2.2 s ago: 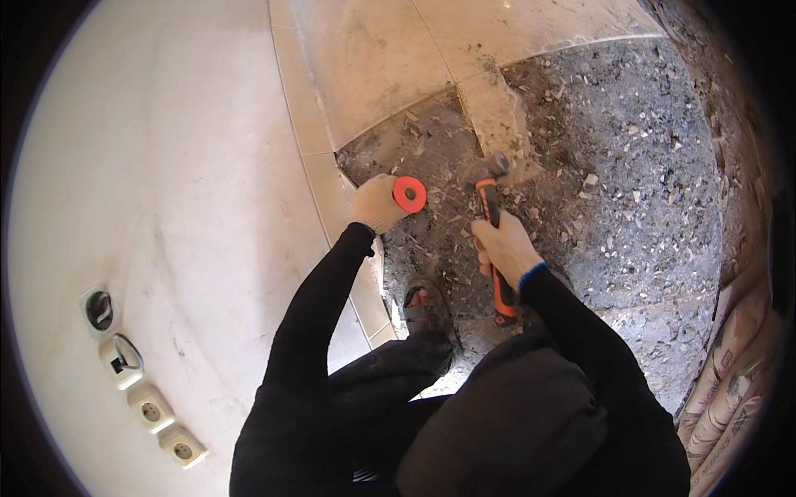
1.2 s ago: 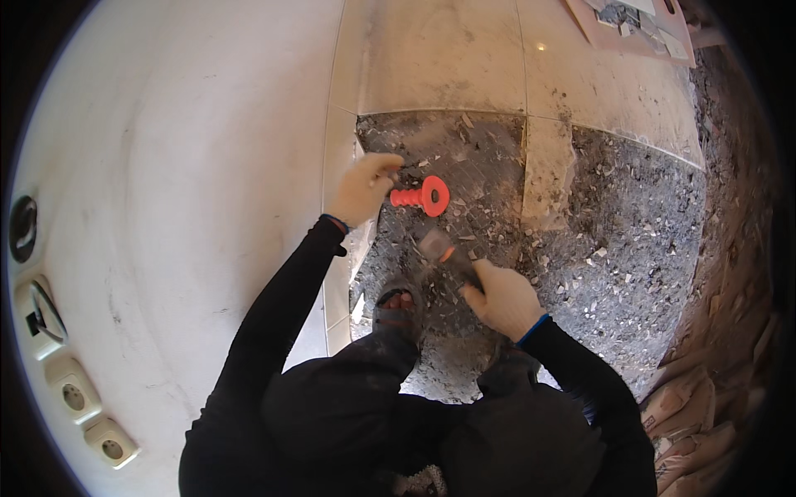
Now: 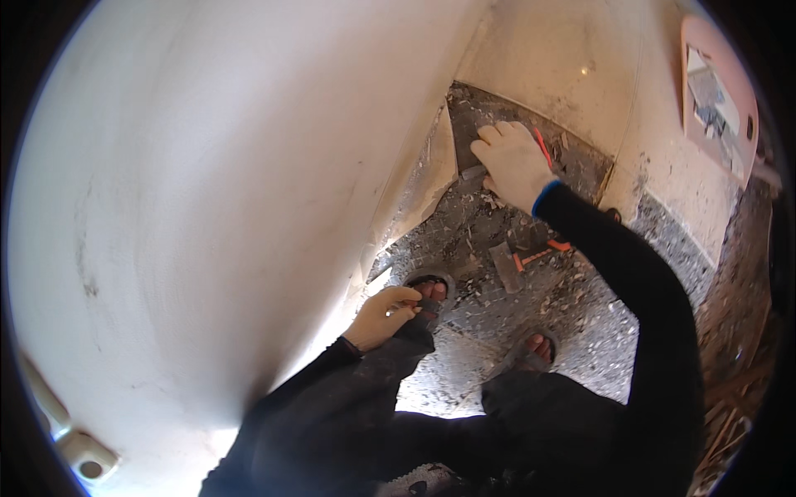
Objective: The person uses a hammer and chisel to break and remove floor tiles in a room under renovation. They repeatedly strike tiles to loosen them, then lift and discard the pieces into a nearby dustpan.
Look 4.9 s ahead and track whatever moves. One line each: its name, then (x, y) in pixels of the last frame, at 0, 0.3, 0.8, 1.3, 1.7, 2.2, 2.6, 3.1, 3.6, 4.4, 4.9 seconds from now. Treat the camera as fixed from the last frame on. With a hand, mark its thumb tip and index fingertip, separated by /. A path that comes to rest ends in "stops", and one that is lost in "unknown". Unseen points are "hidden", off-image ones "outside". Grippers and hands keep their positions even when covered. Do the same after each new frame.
chisel with orange-red grip and hand guard: (529, 152) (547, 142) (521, 182) (521, 182) (521, 182) (521, 178) (505, 169) (454, 191) (467, 166) (525, 132) (525, 132)
left hand: (409, 313)/(414, 298) (408, 308)/(413, 293) (403, 295)/(407, 282) (401, 295)/(403, 281) (400, 296)/(404, 284) (400, 292)/(403, 278) stops
right hand: (486, 172)/(484, 153) (525, 154)/(525, 141) (446, 168)/(473, 177) (445, 168)/(460, 174) (448, 166)/(460, 172) (522, 209)/(530, 173) (514, 170)/(517, 159) (444, 178)/(459, 181) (466, 158)/(481, 161) (444, 158)/(468, 177) (446, 167)/(462, 173)

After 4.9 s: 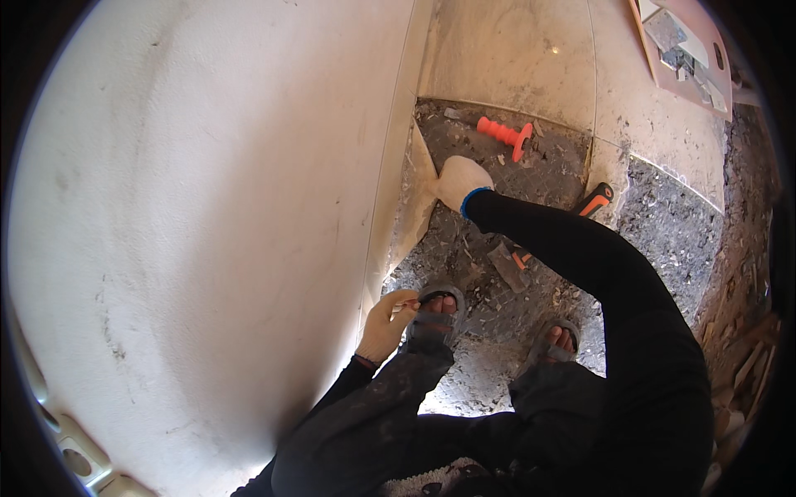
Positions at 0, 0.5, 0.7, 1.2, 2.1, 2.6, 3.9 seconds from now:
left hand: (413, 309)/(413, 295) (412, 309)/(413, 295) (411, 310)/(413, 296) (416, 313)/(418, 300) (403, 326)/(398, 326) (400, 328)/(399, 328) (414, 328)/(422, 321)
right hand: (431, 183)/(449, 184) (429, 186)/(446, 185) (430, 190)/(445, 187) (434, 182)/(448, 179) (416, 250)/(416, 243) (399, 295)/(401, 290) (473, 198)/(473, 181)

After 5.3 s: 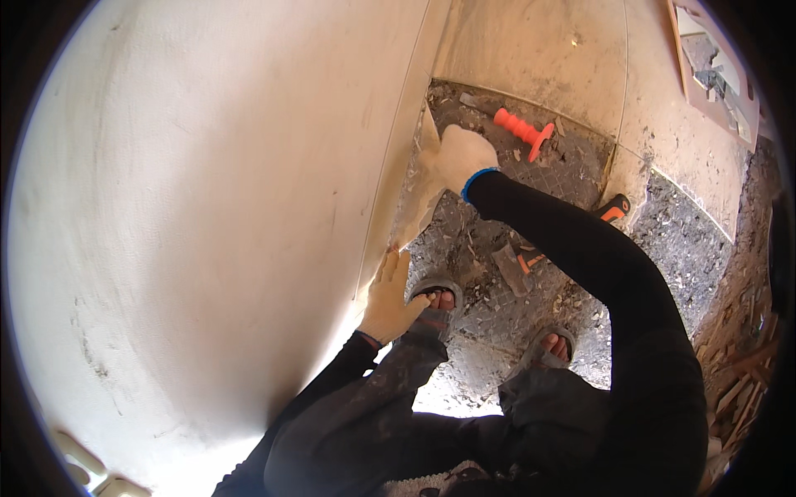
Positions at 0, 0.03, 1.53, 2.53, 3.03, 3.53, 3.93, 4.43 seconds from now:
chisel with orange-red grip and hand guard: (515, 125) (515, 125) (465, 121) (460, 70) (446, 45) (438, 56) (454, 48) (457, 82)
left hand: (423, 296)/(403, 252) (422, 297)/(402, 252) (419, 295)/(411, 259) stops
right hand: (426, 156)/(450, 149) (425, 156)/(448, 152) (469, 100)/(460, 118) (457, 75)/(472, 45) (438, 46)/(460, 35) (438, 52)/(457, 40) (449, 52)/(465, 37) (458, 85)/(468, 64)

